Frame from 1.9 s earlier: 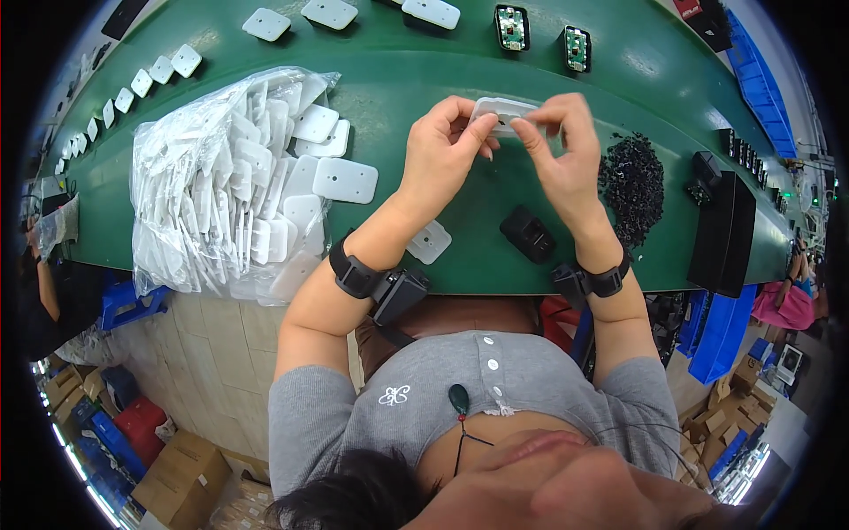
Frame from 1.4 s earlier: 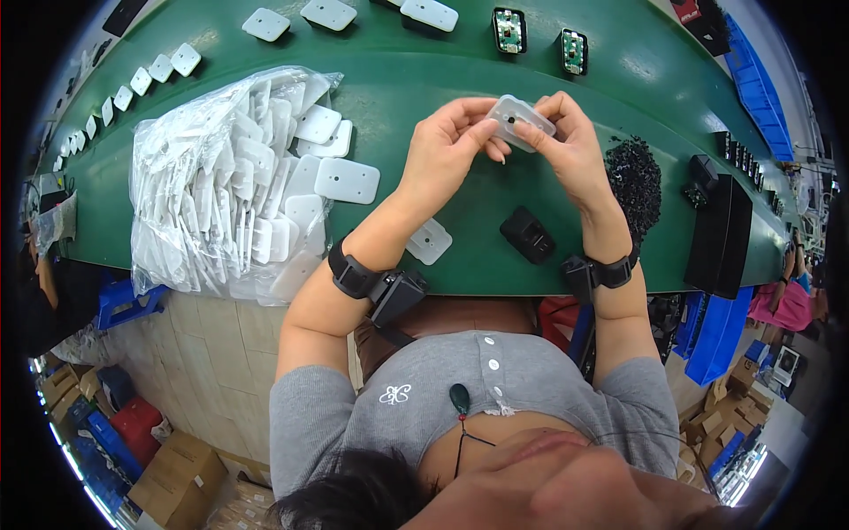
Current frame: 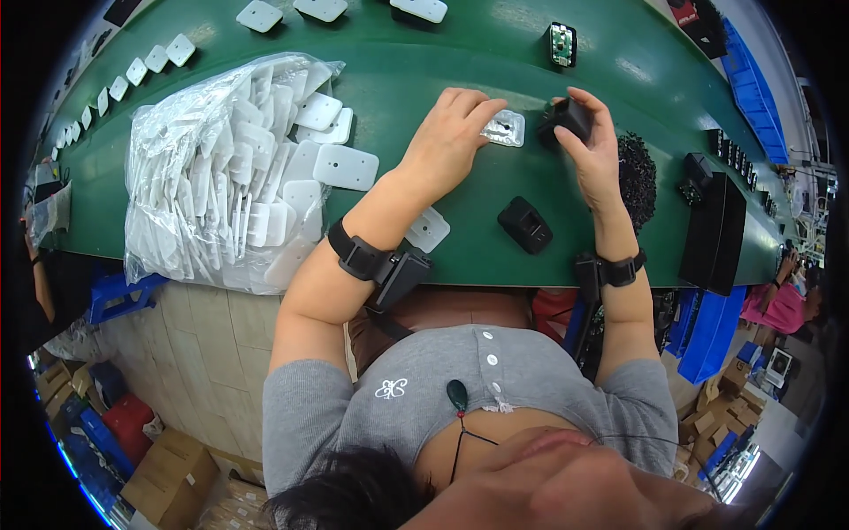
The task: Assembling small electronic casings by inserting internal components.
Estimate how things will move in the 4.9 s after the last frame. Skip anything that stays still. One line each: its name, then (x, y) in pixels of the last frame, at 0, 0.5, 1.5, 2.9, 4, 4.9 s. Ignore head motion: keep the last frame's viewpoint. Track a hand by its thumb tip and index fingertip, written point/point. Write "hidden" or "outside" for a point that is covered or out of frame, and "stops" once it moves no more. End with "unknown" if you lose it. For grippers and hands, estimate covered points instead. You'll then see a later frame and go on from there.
translucent white cover plate: (501, 127) (499, 127) (508, 87) (440, 15) stops
black casing with circuit board: (566, 123) (544, 132) (494, 76) (431, 25) stops
translucent white cover plate: (345, 167) (345, 167) (345, 167) (321, 169) (489, 111) (498, 116)
left hand: (481, 137)/(503, 103) (475, 133)/(495, 100) (491, 107)/(475, 85) (497, 120)/(479, 95) (479, 104)/(479, 102) (493, 117)/(500, 112)
right hand: (559, 129)/(574, 92) (555, 153)/(560, 117) (513, 98)/(509, 60) (345, 177)/(338, 146) (616, 132)/(619, 128) (512, 121)/(516, 113)

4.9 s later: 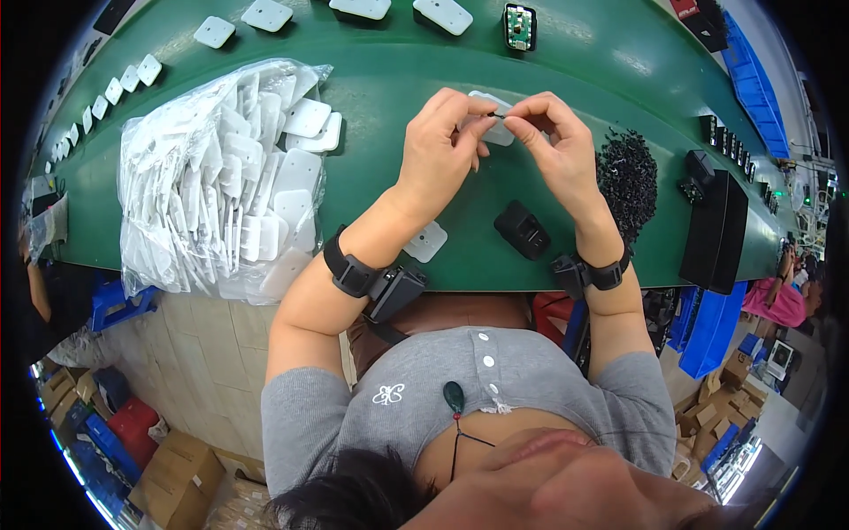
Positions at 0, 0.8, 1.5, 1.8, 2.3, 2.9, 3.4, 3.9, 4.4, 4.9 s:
translucent white cover plate: (492, 118) (501, 107) (510, 117) (472, 121) (494, 114) hidden hidden (515, 106) (548, 17) (544, 18)
black casing with circuit board: (519, 28) (519, 28) (519, 28) (505, 23) (545, 84) (499, 123) (503, 121) (506, 91) (538, 28) (531, 24)
left hand: (488, 119)/(494, 114) (491, 114)/(488, 116) (482, 106)/(487, 110) (471, 91)/(458, 86) (484, 136)/(479, 103) (457, 120)/(486, 95) (462, 133)/(485, 104) (487, 114)/(481, 86) (496, 103)/(477, 82) (401, 41)/(397, 30)
right hand: (508, 122)/(511, 114) (501, 117)/(506, 119) (506, 124)/(515, 115) (500, 16)/outside (550, 76)/(563, 52) (514, 129)/(515, 102) (512, 132)/(504, 104) (524, 87)/(512, 69) (549, 13)/(544, 4) (485, 121)/(481, 81)

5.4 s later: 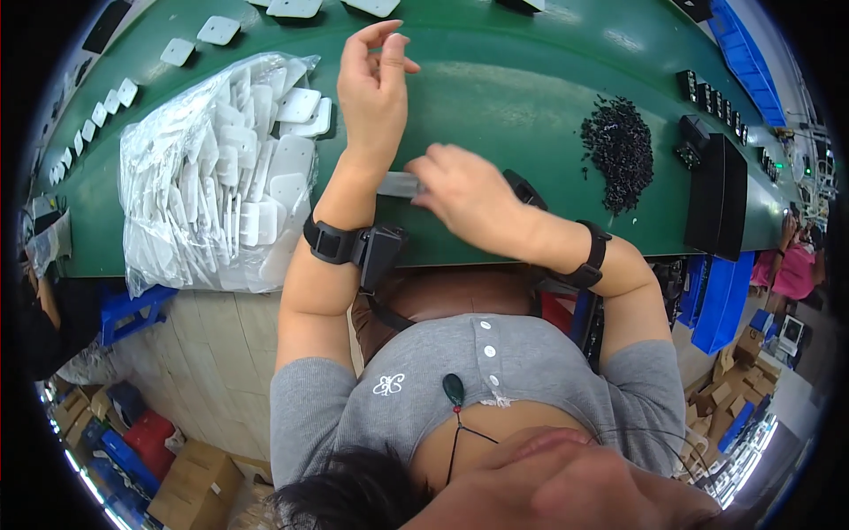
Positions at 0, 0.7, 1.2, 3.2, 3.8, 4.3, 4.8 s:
translucent white cover plate: (401, 184) (433, 56) (465, 66) (499, 94) (479, 76) (482, 82) (490, 93)
left hand: (404, 38)/(400, 27) (449, 66)/(457, 67) (460, 87)/(454, 78) (474, 88)/(484, 83) (455, 70)/(463, 74) (479, 86)/(470, 90) (482, 90)/(477, 94)
right hand: (427, 194)/(420, 168) (579, 81)/(581, 73) (598, 90)/(603, 81) (497, 98)/(509, 94) (497, 86)/(508, 74) (492, 92)/(506, 81) (491, 99)/(499, 82)

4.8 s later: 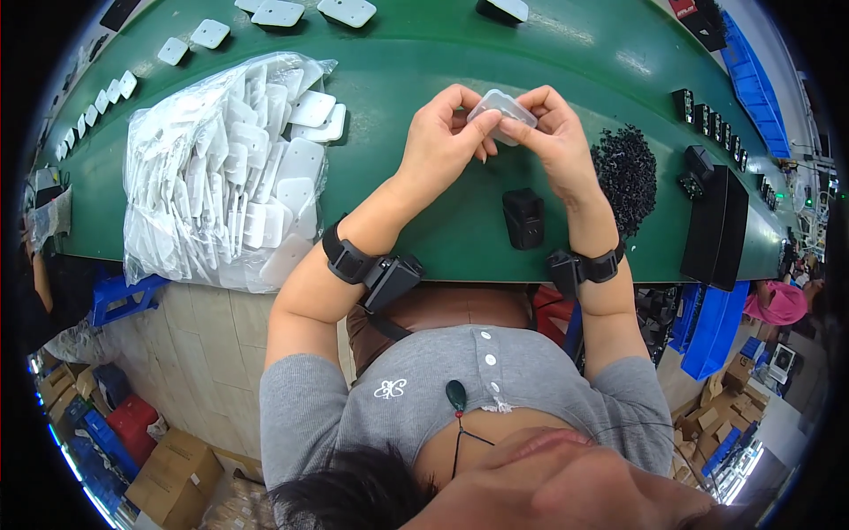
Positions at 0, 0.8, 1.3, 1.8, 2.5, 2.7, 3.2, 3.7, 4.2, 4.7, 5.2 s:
translucent white cover plate: (503, 114) (471, 128) (498, 122) (503, 112) (510, 98) (512, 94) (545, 28) (510, 23) stops
black casing: (523, 219) (523, 219) (552, 154) (498, 121) (511, 110) (506, 84) (532, 33) (499, 29) stops
left hand: (496, 111)/(490, 114) (473, 101)/(456, 91) (471, 127)/(482, 104) (457, 130)/(481, 101) (484, 120)/(489, 91) (495, 99)/(484, 84) (503, 99)/(486, 82) (504, 100)/(493, 84) (497, 110)/(490, 86) (504, 116)/(498, 96) (408, 96)/(395, 67)
right hand: (504, 120)/(512, 103) (543, 207)/(512, 197) (564, 173)/(565, 136) (513, 135)/(504, 98) (514, 121)/(513, 83) (511, 97)/(513, 53) (544, 22)/(541, 14) (332, 129)/(300, 128) (310, 165)/(258, 152) (454, 147)/(416, 127) unknown

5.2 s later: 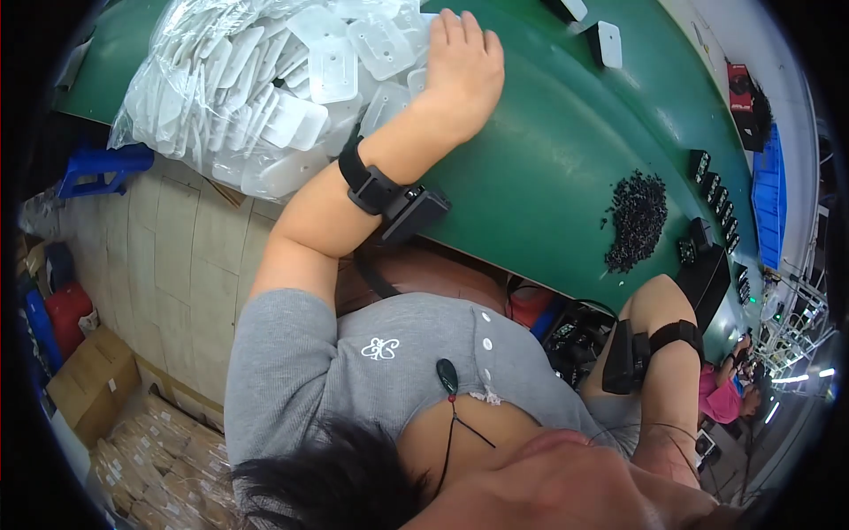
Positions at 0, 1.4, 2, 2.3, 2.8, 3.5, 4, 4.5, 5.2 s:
translucent white cover plate: hidden (502, 159) (574, 191) (602, 180) (612, 135) (603, 136) (609, 143) (597, 149) (560, 172)
black casing with circuit board: hidden hidden (698, 159) (698, 159) (698, 159) (698, 159) (698, 159) (698, 159) (650, 144)
left hand: (483, 63)/(484, 32) (492, 179)/(473, 151) (544, 185)/(571, 169) (571, 164)/(593, 168) (578, 147)/(597, 143) (570, 142)/(569, 138) (577, 141)/(573, 140) (568, 130)/(573, 125) (545, 193)/(557, 142)
right hand: outside (670, 486)/(685, 491) (599, 228)/(611, 226) (610, 217)/(613, 219) (598, 152)/(587, 153) (592, 153)/(596, 156) (597, 152)/(616, 146) (588, 149)/(597, 147) (645, 140)/(661, 130)

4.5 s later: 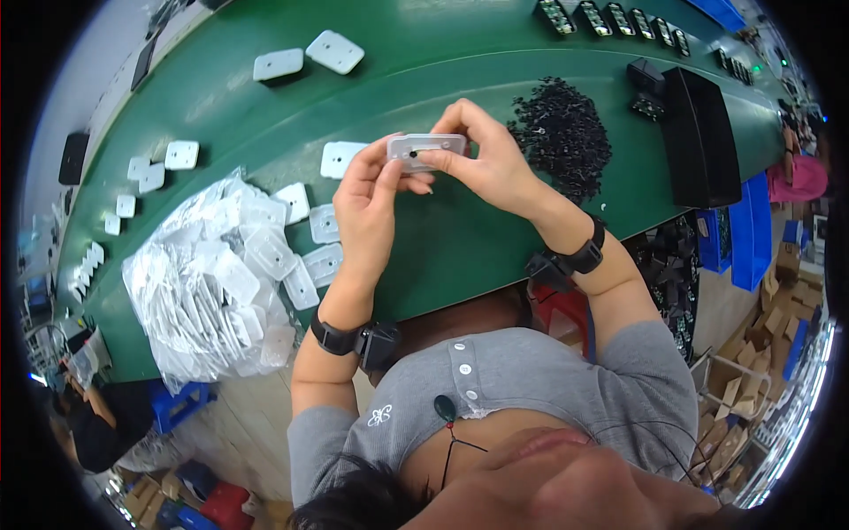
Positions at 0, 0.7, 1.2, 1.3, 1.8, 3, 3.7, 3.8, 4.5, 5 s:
translucent white cover plate: (426, 151) (433, 189) (428, 163) (426, 162) (442, 173) (420, 144) (405, 29) (410, 23) (397, 38) (397, 38)
black casing with circuit board: (554, 17) (496, 66) (478, 178) (482, 156) (480, 146) (406, 134) (391, 44) (395, 38) (380, 49) (380, 49)
translucent white cover plate: (345, 160) (345, 160) (345, 160) (345, 160) (345, 160) (345, 160) (343, 162) (346, 156) (398, 142) (399, 154)
left hand: (397, 158)/(402, 146) (454, 205)/(418, 162) (422, 190)/(417, 148) (421, 190)/(418, 150) (429, 187)/(433, 143) (430, 143)/(411, 131) (341, 174)/(336, 143) (345, 170)/(337, 143) (398, 151)/(394, 139) (395, 153)/(395, 138)
right hand: (424, 157)/(437, 139) (490, 68)/(495, 41) (482, 189)/(481, 154) (488, 169)/(489, 135) (495, 155)/(492, 123) (457, 129)/(448, 93) (411, 14)/(414, 12) (416, 11)/(419, 10) (533, 87)/(535, 80) (481, 96)/(483, 93)

